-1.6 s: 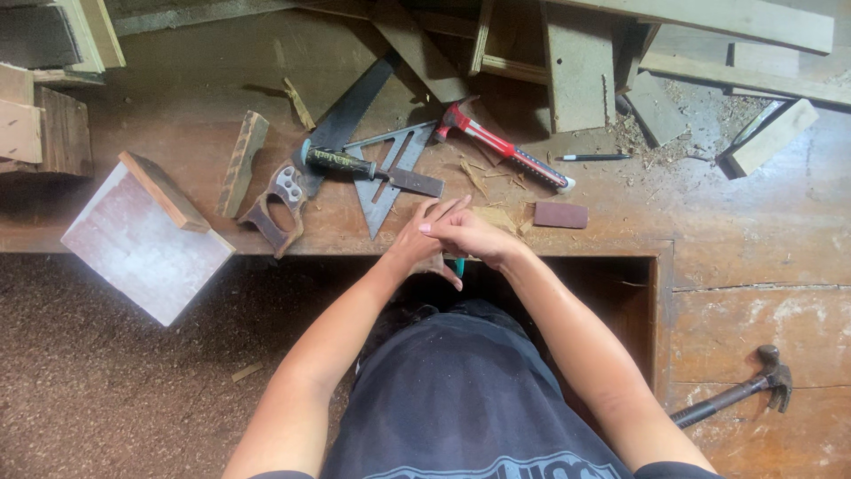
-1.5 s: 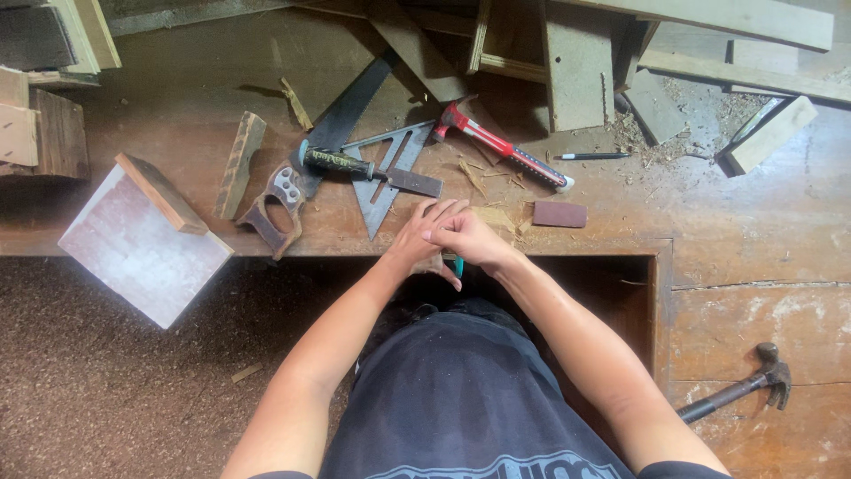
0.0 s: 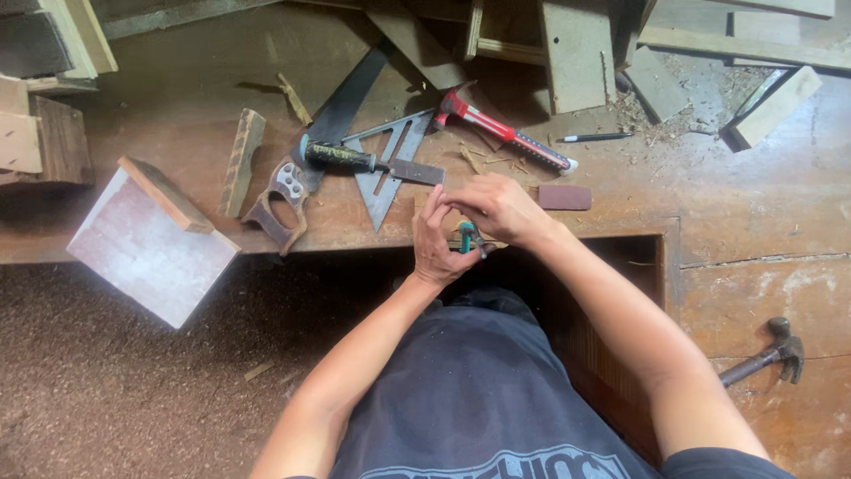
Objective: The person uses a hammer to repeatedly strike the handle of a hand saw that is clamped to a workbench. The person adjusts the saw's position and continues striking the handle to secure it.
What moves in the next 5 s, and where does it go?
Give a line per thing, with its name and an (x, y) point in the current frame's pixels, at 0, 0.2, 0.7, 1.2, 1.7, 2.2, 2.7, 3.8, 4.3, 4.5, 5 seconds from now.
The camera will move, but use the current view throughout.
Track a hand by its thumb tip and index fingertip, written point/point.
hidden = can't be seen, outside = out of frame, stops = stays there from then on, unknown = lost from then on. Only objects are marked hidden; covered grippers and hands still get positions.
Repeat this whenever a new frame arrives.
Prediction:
green C-clamp: (467, 237) (465, 233) (478, 248) (487, 242) (485, 243) (484, 239) (483, 236) (489, 224) (489, 213) stops
wide chisel with black handle and blue cap: (370, 162) (370, 162) (370, 162) (370, 162) (370, 162) (370, 162) (370, 162) (370, 162) (370, 162) (370, 162) (367, 126)
red claw hammer: (501, 132) (501, 132) (501, 132) (501, 132) (501, 132) (501, 132) (501, 132) (501, 132) (501, 132) (509, 98) (511, 100)
left hand: (488, 247)/(443, 202) (489, 241)/(438, 204) (500, 249)/(466, 245) (490, 235)/(466, 219) (493, 233)/(468, 220) (493, 231)/(467, 218) (485, 228)/(476, 222) (469, 247)/(463, 235) (422, 181)/(406, 176) (397, 132)/(358, 146) (358, 127)/(349, 128)
right hand: (455, 213)/(445, 200) (462, 220)/(461, 210) (493, 255)/(486, 221) (502, 256)/(489, 227) (504, 255)/(495, 227) (503, 254)/(493, 224) (495, 254)/(494, 225) (501, 187)/(499, 195) (496, 133)/(506, 121) (511, 122)/(518, 94) (516, 117)/(525, 96)

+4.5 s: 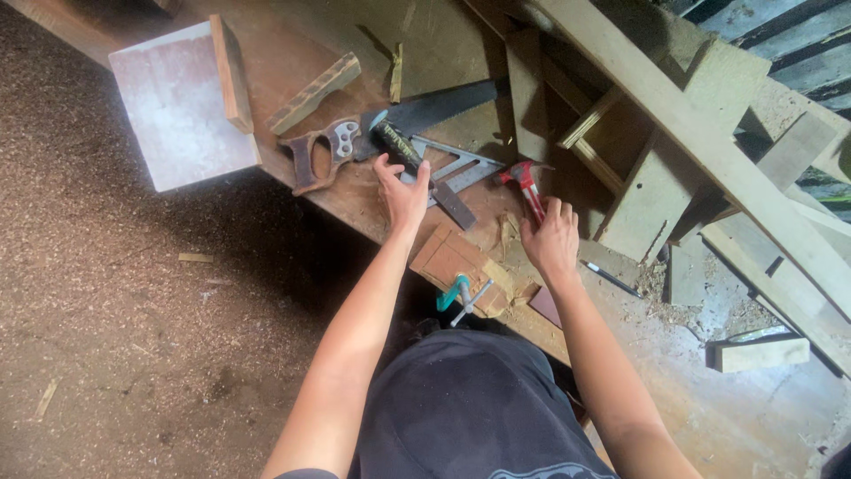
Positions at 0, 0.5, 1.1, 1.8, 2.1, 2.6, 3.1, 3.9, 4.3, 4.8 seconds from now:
wide chisel with black handle and blue cap: (420, 170) (402, 156) (386, 173) (386, 177) (385, 181) (383, 174) (379, 184) (383, 185) (389, 193) (388, 194)
red claw hammer: (536, 205) (536, 206) (537, 201) (536, 199) (537, 202) (537, 206) (537, 205) (534, 195) (450, 112) (371, 66)
left hand: (425, 165)/(385, 154) (395, 140)/(387, 133) (362, 152)/(366, 136) (366, 157)/(366, 141) (365, 158)/(368, 147) (378, 129)/(370, 144) (368, 150)/(359, 154) (376, 152)/(366, 156) (382, 158)/(372, 162) (383, 161)/(370, 163)
right hand: (525, 222)/(544, 204) (530, 219)/(549, 207) (534, 214)/(550, 203) (535, 213)/(551, 204) (535, 222)/(555, 213) (539, 235)/(557, 228) (541, 234)/(558, 228) (536, 220)/(554, 226) (475, 132)/(490, 125) (400, 65)/(413, 45)

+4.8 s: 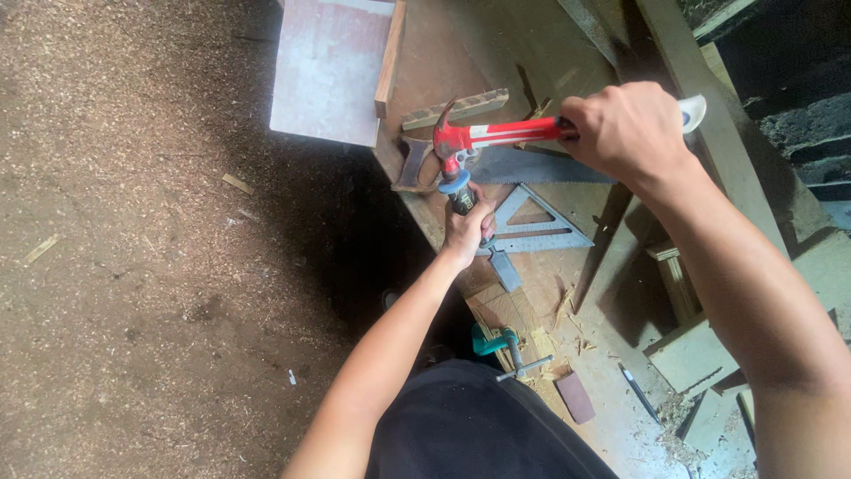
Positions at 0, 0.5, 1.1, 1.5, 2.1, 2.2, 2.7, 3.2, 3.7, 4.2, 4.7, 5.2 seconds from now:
red claw hammer: (545, 129) (522, 127) (536, 112) (539, 105) (554, 117) (558, 99) (561, 90) (555, 98) (543, 111) (564, 63) (536, 88) (533, 90)
right hand: (561, 134)/(583, 123) (545, 114)/(561, 112) (557, 111)/(574, 100) (567, 104)/(577, 94) (587, 109)/(589, 104) (588, 105)/(585, 99) (586, 96)/(588, 88) (575, 97)/(582, 91) (572, 109)/(574, 102) (581, 81)/(591, 69) (563, 85)/(565, 76) (560, 100)/(568, 94)

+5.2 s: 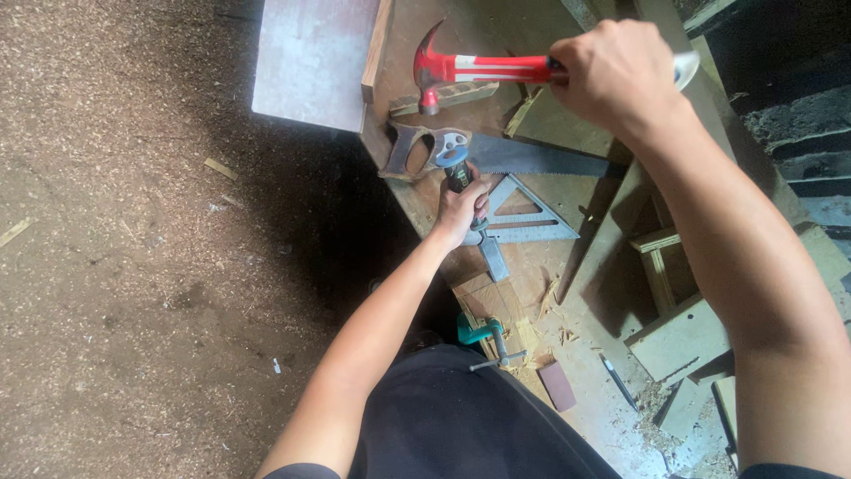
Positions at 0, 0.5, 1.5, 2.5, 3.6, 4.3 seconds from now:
wide chisel with black handle and blue cap: (475, 216) (475, 216) (473, 216) (475, 194) (460, 180) (451, 186)
red claw hammer: (535, 69) (537, 67) (541, 70) (537, 169) (427, 142) (395, 91)
left hand: (488, 181)/(475, 179) (486, 182)/(475, 179) (486, 182)/(476, 180) (439, 114)/(462, 120) (447, 134)/(451, 144) (409, 90)/(410, 103)
right hand: (561, 81)/(570, 75) (570, 85)/(574, 75) (563, 87)/(573, 80) (515, 204)/(526, 208) (420, 173)/(436, 149) (416, 144)/(434, 144)

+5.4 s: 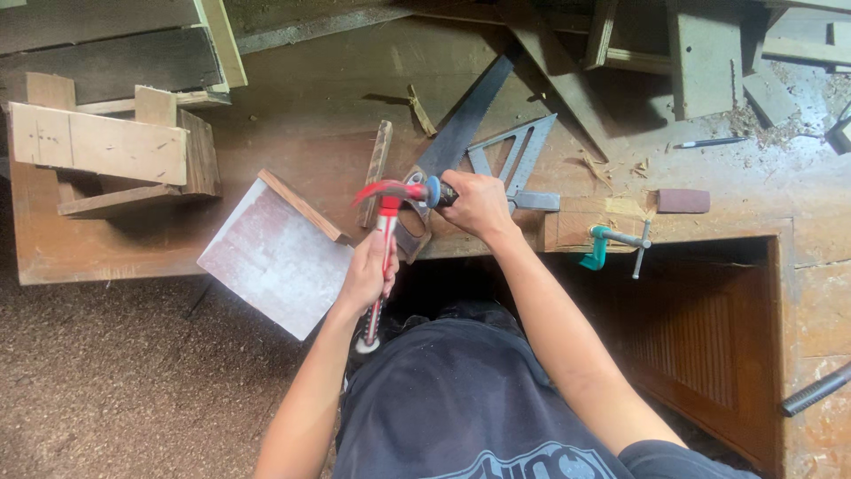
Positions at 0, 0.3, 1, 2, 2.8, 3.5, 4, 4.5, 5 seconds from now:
red claw hammer: (382, 258) (381, 262) (379, 258) (388, 254) (384, 260) (379, 261) (378, 254) (379, 256) (364, 243)
left hand: (375, 231)/(392, 249) (375, 230)/(392, 249) (379, 231)/(393, 253) (379, 231)/(397, 252) (374, 234)/(392, 257) (369, 229)/(386, 253) (370, 228)/(385, 253) (363, 231)/(384, 253) (359, 219)/(376, 243)

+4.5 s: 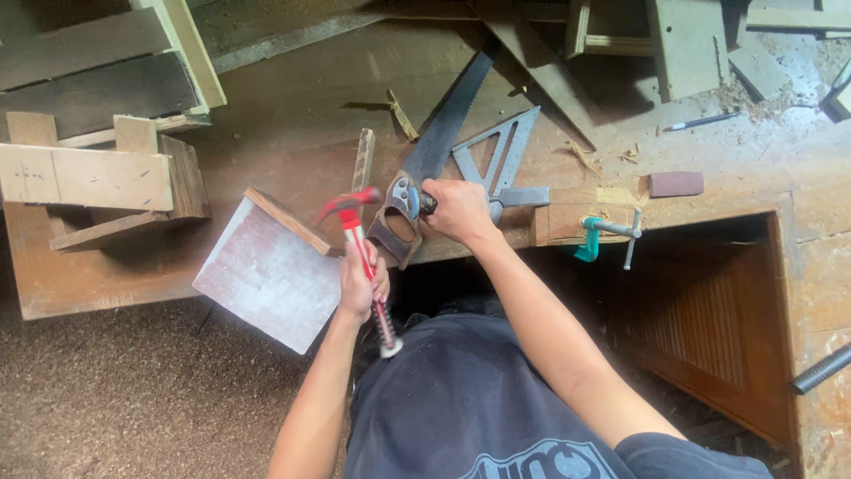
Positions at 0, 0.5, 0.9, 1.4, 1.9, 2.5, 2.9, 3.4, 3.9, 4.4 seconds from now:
red claw hammer: (367, 267) (352, 256) (360, 266) (369, 270) (376, 268) (372, 270) (354, 270) (370, 272) (364, 272) (360, 269)
left hand: (350, 245)/(373, 265) (345, 232)/(364, 255) (359, 238)/(372, 263) (356, 239)/(373, 267) (360, 255)/(389, 274) (372, 267)/(384, 275) (353, 269)/(369, 275) (375, 269)/(384, 282) (371, 269)/(379, 284) (356, 266)/(369, 278)

